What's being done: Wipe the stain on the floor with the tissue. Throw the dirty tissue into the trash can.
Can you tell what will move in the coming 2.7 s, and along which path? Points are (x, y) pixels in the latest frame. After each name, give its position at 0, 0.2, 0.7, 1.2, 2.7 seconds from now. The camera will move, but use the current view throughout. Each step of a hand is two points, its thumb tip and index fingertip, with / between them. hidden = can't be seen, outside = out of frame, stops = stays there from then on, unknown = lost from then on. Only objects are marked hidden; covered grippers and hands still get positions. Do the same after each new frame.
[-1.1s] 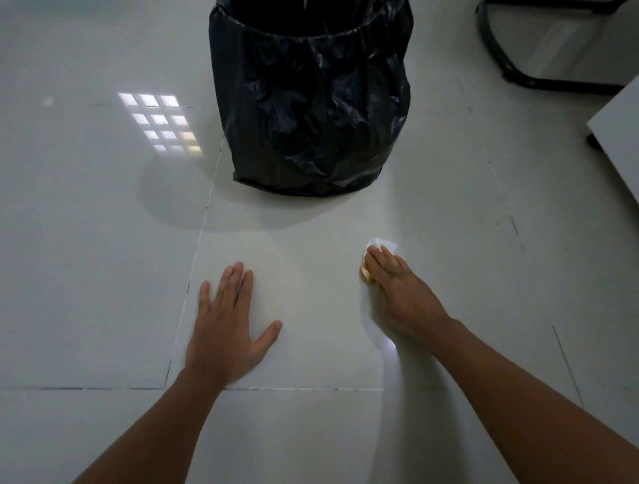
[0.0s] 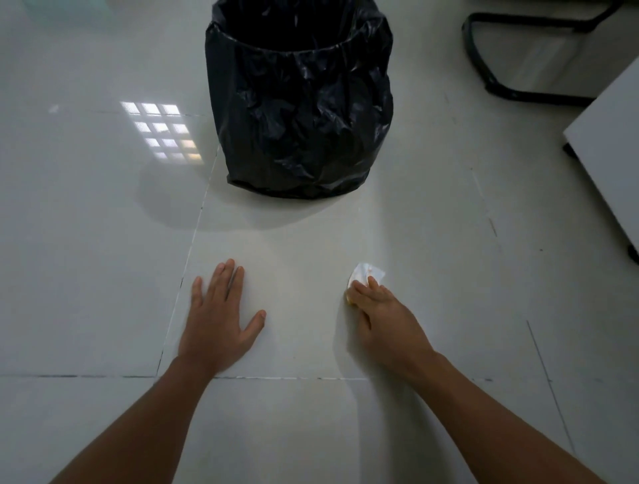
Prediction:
crumpled stained white tissue: (364, 278) (365, 291) (359, 288) (357, 295) (334, 32)
left hand: (259, 313)/(237, 275) (259, 313)/(237, 274) (260, 313)/(237, 275) (261, 312)/(237, 274) (266, 45)/(250, 19)
right hand: (363, 308)/(347, 293) (379, 290)/(379, 263) (362, 309)/(358, 280) (357, 300)/(350, 292) (332, 25)/(336, 24)

